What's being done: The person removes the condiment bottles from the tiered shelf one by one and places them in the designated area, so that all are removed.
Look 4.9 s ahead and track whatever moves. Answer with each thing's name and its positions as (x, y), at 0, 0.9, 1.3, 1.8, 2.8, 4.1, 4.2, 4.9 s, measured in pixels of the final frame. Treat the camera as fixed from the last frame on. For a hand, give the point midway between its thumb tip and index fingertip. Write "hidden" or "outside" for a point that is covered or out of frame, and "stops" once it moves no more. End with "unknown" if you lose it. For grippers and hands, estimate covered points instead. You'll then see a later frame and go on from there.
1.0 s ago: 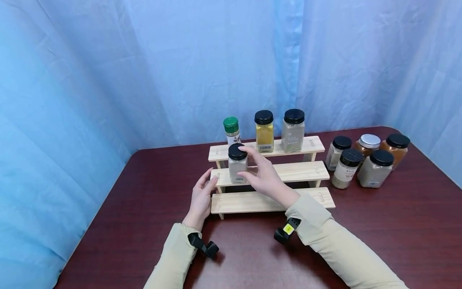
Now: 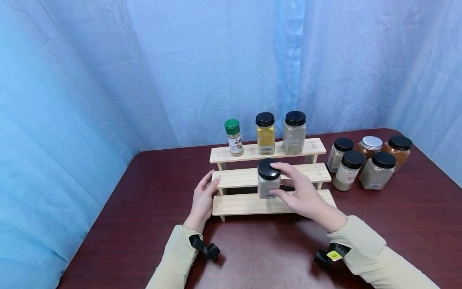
square jar of off-white powder with black lid: (269, 180) (324, 191) (359, 191) (389, 193) (419, 180) (406, 171) stops
right hand: (274, 178) (330, 190) (363, 189) (393, 191) (426, 172) (412, 162) (414, 163) (419, 163)

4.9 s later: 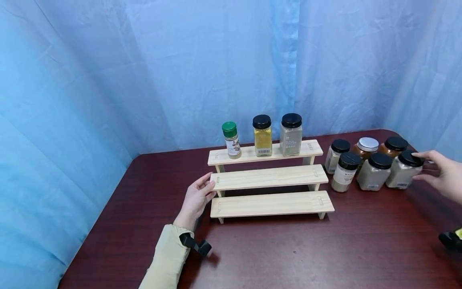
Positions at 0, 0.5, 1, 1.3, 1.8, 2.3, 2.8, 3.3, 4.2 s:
right hand: (416, 164) (416, 163) (432, 149) (426, 148) (400, 157) (371, 167) (352, 165) (338, 157) (307, 131)

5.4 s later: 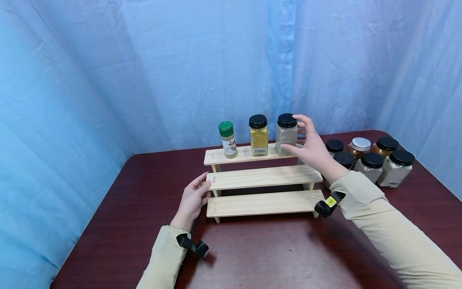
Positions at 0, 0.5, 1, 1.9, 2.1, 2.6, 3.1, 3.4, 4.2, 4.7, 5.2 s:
square jar of gray powder with black lid: (287, 135) (287, 135) (287, 135) (289, 136) (293, 138) (306, 143) (315, 158) (320, 166) (337, 193) (346, 202) (348, 204)
right hand: (291, 130) (290, 130) (290, 130) (293, 133) (297, 134) (311, 140) (320, 154) (325, 164) (341, 192) (350, 202) (353, 202)

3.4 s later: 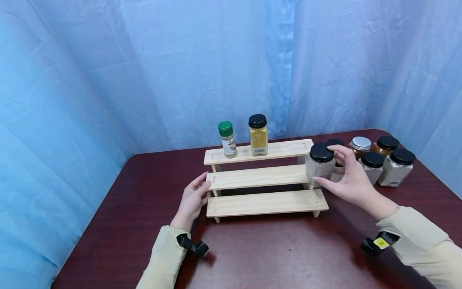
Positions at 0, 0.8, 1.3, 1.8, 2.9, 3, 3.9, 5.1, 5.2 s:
square jar of gray powder with black lid: (320, 165) (337, 193) (346, 200) (348, 202) (357, 203) (356, 203) (351, 199) stops
right hand: (325, 163) (341, 192) (350, 201) (353, 202) (361, 199) (360, 199) (355, 195) (357, 179) (356, 178)

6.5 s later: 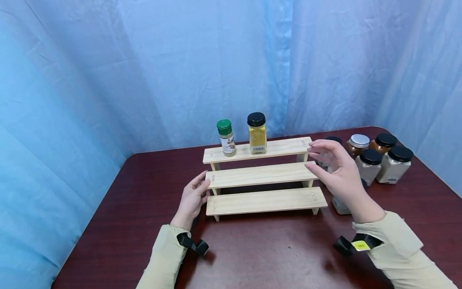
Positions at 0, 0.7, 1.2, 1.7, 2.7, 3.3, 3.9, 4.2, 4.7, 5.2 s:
right hand: (313, 154) (290, 142) (281, 135) (270, 127) (259, 130) (259, 129) (258, 130) (258, 130) (261, 132) (267, 134)

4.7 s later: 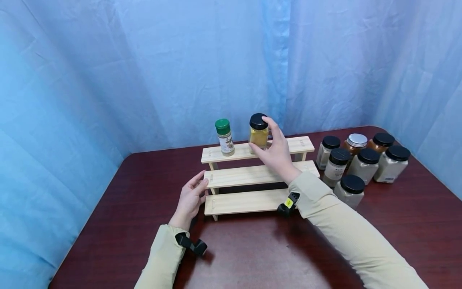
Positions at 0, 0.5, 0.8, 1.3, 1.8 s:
square jar of yellow powder with black lid: (259, 134) (263, 135) (267, 136) (274, 143) (289, 152)
right hand: (259, 131) (265, 133) (270, 136) (278, 142) (295, 149)

